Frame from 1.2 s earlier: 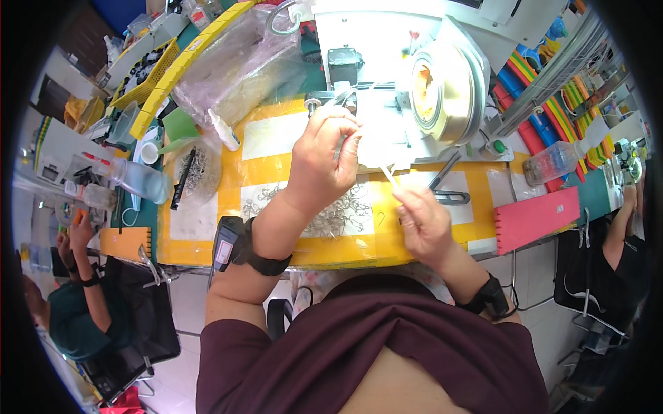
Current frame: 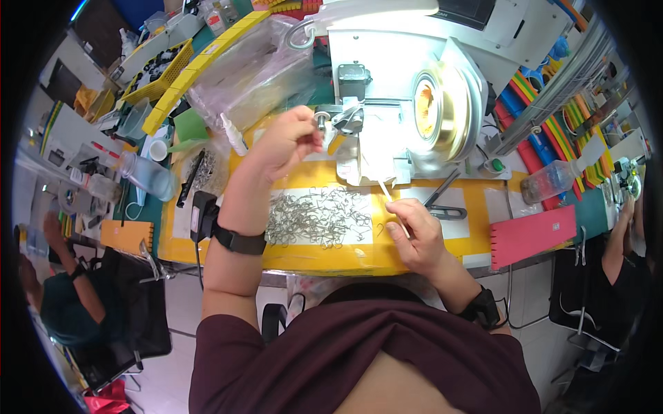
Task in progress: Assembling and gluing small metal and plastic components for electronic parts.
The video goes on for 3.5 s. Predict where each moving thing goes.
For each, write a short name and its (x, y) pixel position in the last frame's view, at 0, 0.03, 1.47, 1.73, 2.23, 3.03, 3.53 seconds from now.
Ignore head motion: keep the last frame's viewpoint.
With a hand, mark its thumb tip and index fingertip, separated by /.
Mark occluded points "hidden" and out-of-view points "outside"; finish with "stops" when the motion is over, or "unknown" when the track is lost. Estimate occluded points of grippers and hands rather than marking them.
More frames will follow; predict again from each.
left hand: (319, 124)/(318, 126) (324, 129)/(323, 130) (272, 84)/(291, 106) (273, 78)/(284, 103) (287, 80)/(289, 101) (283, 83)/(281, 102) (305, 89)/(276, 111)

